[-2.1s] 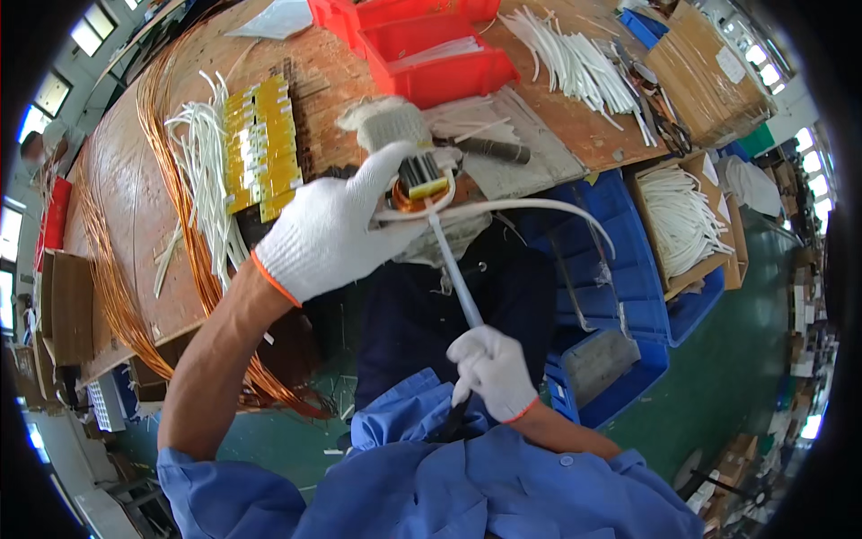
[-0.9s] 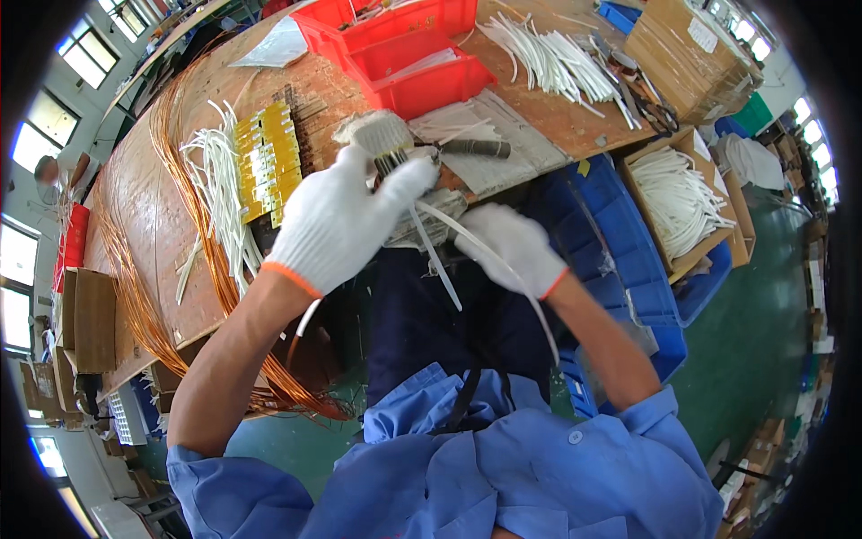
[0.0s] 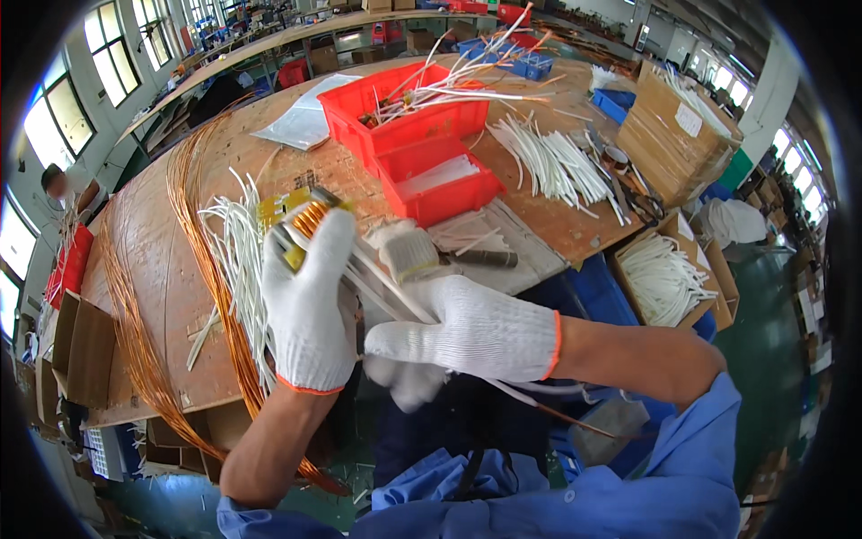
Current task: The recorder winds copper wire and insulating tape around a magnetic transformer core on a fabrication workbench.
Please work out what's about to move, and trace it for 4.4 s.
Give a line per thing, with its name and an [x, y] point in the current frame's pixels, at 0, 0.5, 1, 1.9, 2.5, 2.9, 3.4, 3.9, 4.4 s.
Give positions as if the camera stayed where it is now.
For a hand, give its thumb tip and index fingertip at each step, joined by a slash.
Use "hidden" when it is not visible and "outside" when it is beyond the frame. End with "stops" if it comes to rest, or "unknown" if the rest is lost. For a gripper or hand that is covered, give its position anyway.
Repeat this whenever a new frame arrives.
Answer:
copper-wound transformer with white leads: [306, 222] [423, 68] hidden hidden hidden hidden hidden hidden hidden
transformer core with yellow plate: hidden hidden hidden [309, 271] [440, 290] [437, 292] [437, 293] [428, 295] [424, 307]
metal vise handle: hidden [485, 355] [485, 355] [480, 356] [418, 381] [465, 355] [436, 373] [454, 365] [486, 355]
left hand: [334, 221]/[335, 210] [300, 346]/[291, 328] [223, 364]/[224, 363] [319, 276]/[314, 249] [438, 297]/[419, 263] [435, 304]/[413, 267] [429, 299]/[408, 266] [433, 305]/[408, 269] [365, 295]/[346, 266]
right hand: [364, 342]/[375, 346] [445, 66]/[444, 63] [470, 147]/[461, 133] [472, 367]/[480, 336] [405, 405]/[396, 394] [489, 350]/[483, 339] [464, 402]/[459, 377] [476, 370]/[462, 332] [485, 388]/[485, 366]

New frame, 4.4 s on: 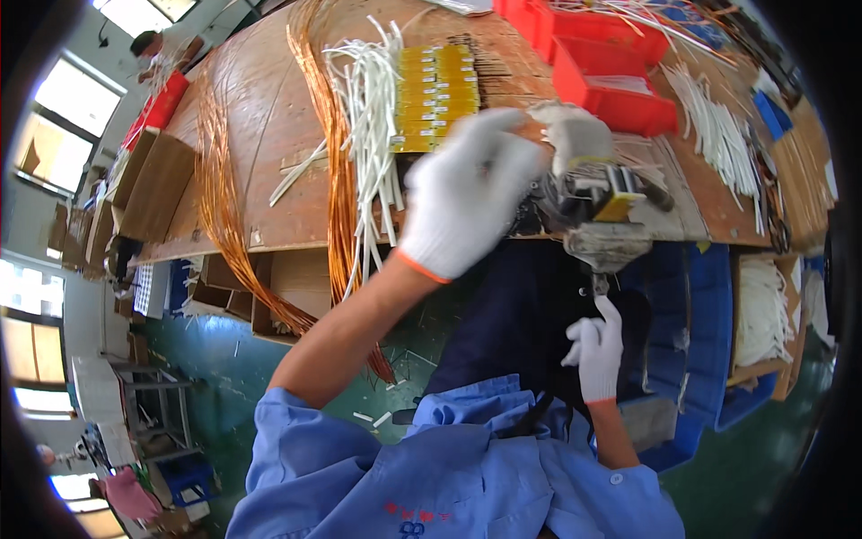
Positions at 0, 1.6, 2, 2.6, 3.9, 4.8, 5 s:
length of copper wire: hidden [549, 320] [490, 388] [487, 358] [519, 375] [582, 366] [588, 373]
white insulating sleeve: hidden hidden hidden hidden hidden [521, 335] [537, 361]
left hand: [530, 160]/[513, 120] [355, 70]/[367, 72] [447, 143]/[481, 149] [205, 171]/[198, 194] [320, 304]/[368, 330] [502, 354]/[523, 325] [535, 372]/[557, 344]
right hand: [588, 324]/[595, 300] [663, 457]/[656, 457] [637, 422]/[644, 405] [611, 444]/[605, 442] [542, 395]/[536, 389] [599, 383]/[602, 358] [604, 390]/[611, 365]

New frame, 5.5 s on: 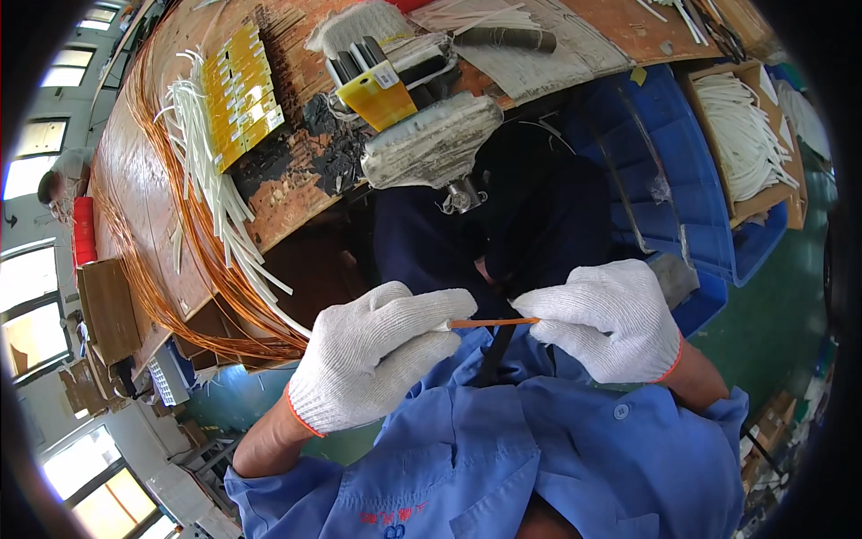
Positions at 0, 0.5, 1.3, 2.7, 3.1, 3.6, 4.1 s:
length of copper wire: [494, 322] [528, 352] [595, 349] [556, 345] [550, 336] [528, 323] [552, 289]
white insulating sleeve: [438, 327] [330, 341] [576, 355] [389, 264] [391, 263] [387, 257] [410, 246]
left hand: [441, 346]/[459, 304] [469, 382]/[488, 350] [576, 383]/[577, 352] [514, 354]/[527, 340] [507, 345]/[520, 325] [505, 329]/[495, 323] [507, 267]/[489, 265]
right hand: [531, 335]/[524, 307] [576, 351]/[557, 329] [615, 359]/[613, 344] [550, 360]/[545, 296] [573, 349]/[575, 338] [541, 334]/[539, 322] [587, 313]/[585, 306]

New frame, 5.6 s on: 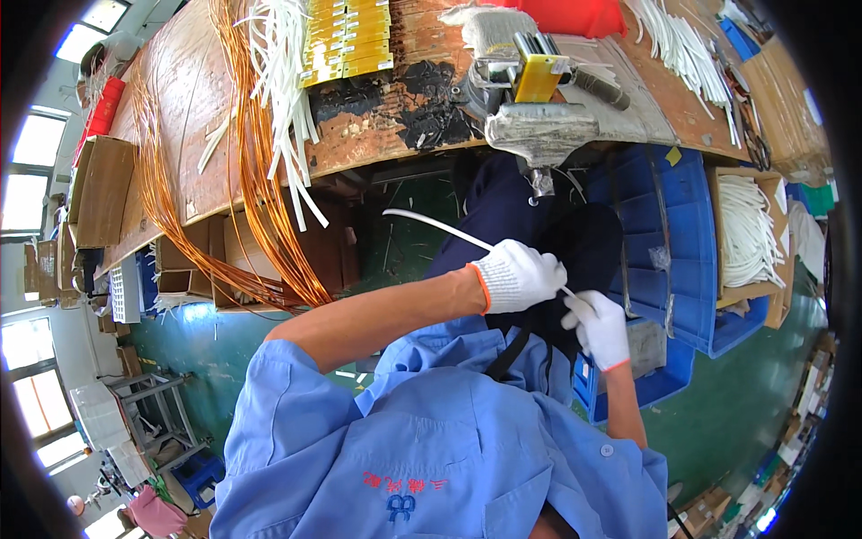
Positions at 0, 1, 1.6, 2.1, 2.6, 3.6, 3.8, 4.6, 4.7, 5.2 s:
length of copper wire: [572, 298] [413, 173] [450, 134] [538, 55] [523, 53] [513, 104] [531, 108] [593, 126] [594, 123] [588, 99]
white insulating sleeve: [465, 236] [517, 226] [567, 210] [506, 81] [502, 77] [526, 222] [520, 222] [523, 216] [524, 215] [525, 237]
left hand: [539, 286]/[550, 271] [597, 341]/[601, 336] [533, 235]/[527, 226] [490, 99]/[487, 88] [491, 90]/[488, 87] [509, 135]/[498, 101] [509, 158]/[503, 108] [521, 164]/[515, 119] [520, 162]/[512, 112] [520, 132]/[506, 89]
right hand: [574, 301]/[568, 307] [624, 337]/[618, 330] [593, 209]/[585, 186] [569, 48]/[562, 34] [545, 41]/[542, 34] [568, 105]/[565, 88] [568, 115]/[565, 98] [599, 8]/[594, 9] [601, 4]/[599, 5] outside

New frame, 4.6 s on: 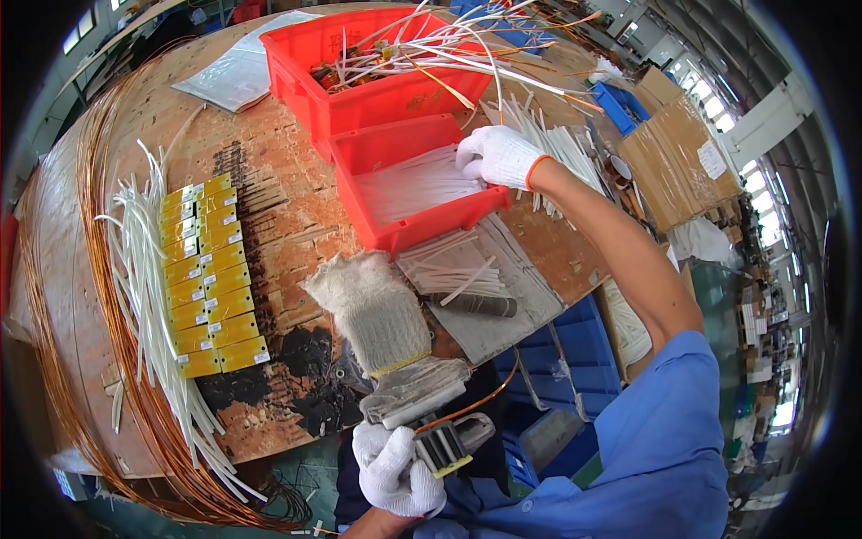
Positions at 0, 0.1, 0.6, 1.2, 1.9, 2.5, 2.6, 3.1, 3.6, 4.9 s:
length of copper wire: [482, 399] [483, 398] [476, 380] [491, 386] [470, 384] [453, 382] [476, 383] [543, 405] [421, 418] [423, 429]
white insulating sleeve: [438, 516] [439, 517] [440, 508] [442, 504] [441, 503] [433, 508] [438, 508] [405, 412] [420, 448] [436, 526]
translucent white zip tie: hidden hidden [439, 179] outside [506, 495] [446, 437] [458, 437] [464, 465] [469, 487] [469, 487]
left hand: [421, 452]/[408, 428] [420, 452]/[404, 424] [413, 423]/[393, 400] [425, 431]/[398, 398] [438, 424]/[395, 390] [421, 418]/[387, 389] [423, 418]/[390, 388] [444, 422]/[404, 396] [434, 435]/[351, 402] [395, 434]/[391, 394]
right hand: [473, 168]/[466, 165] [476, 163]/[472, 161] [505, 146]/[494, 136] [649, 448]/[618, 438] [450, 456]/[429, 462] [468, 414]/[461, 363] [497, 387]/[489, 351] [439, 507]/[430, 487] [441, 400]/[453, 391] [449, 409]/[450, 395]

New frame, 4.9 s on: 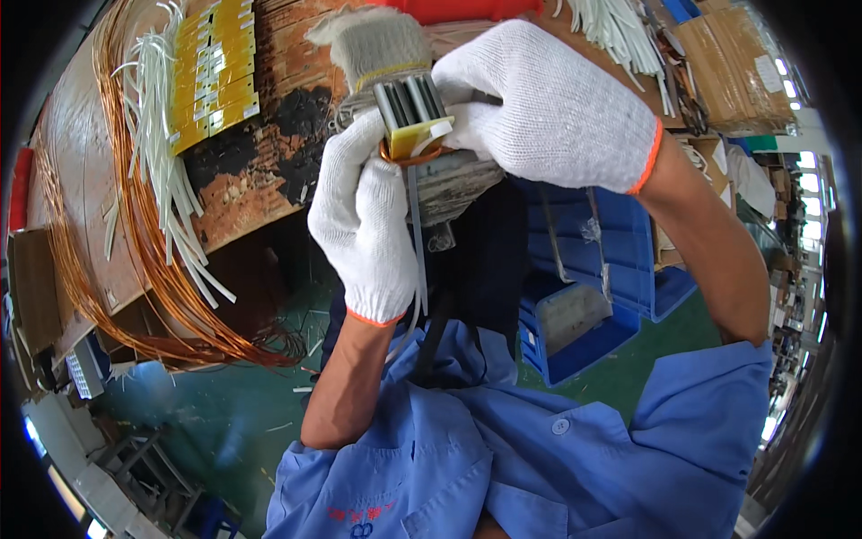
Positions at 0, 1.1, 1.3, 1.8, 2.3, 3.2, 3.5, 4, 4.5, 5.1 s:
length of copper wire: [411, 159] [484, 160] [393, 153] [453, 187] [410, 143] [646, 214] [493, 140] [400, 126] [411, 200] [398, 142]
white insulating sleeve: [412, 323] [388, 194] [384, 171] [391, 246] [400, 324] [403, 311] [398, 317] [397, 307] [391, 251] [385, 180]
left hand: [373, 159]/[377, 115] [471, 170]/[395, 102] [466, 158]/[395, 107] [480, 166]/[397, 97] [453, 146]/[394, 102] [461, 161]/[407, 118] [473, 162]/[405, 99] [463, 155]/[410, 116] [477, 160]/[396, 99] [454, 157]/[401, 119]
right hand: [445, 125]/[448, 116] [516, 224]/[517, 209] [415, 275]/[404, 226] [483, 270]/[465, 238] [483, 123]/[499, 138] [358, 124]/[368, 90] [516, 194]/[511, 178] [375, 71]/[403, 70] [432, 291]/[436, 262] [471, 107]/[476, 106]

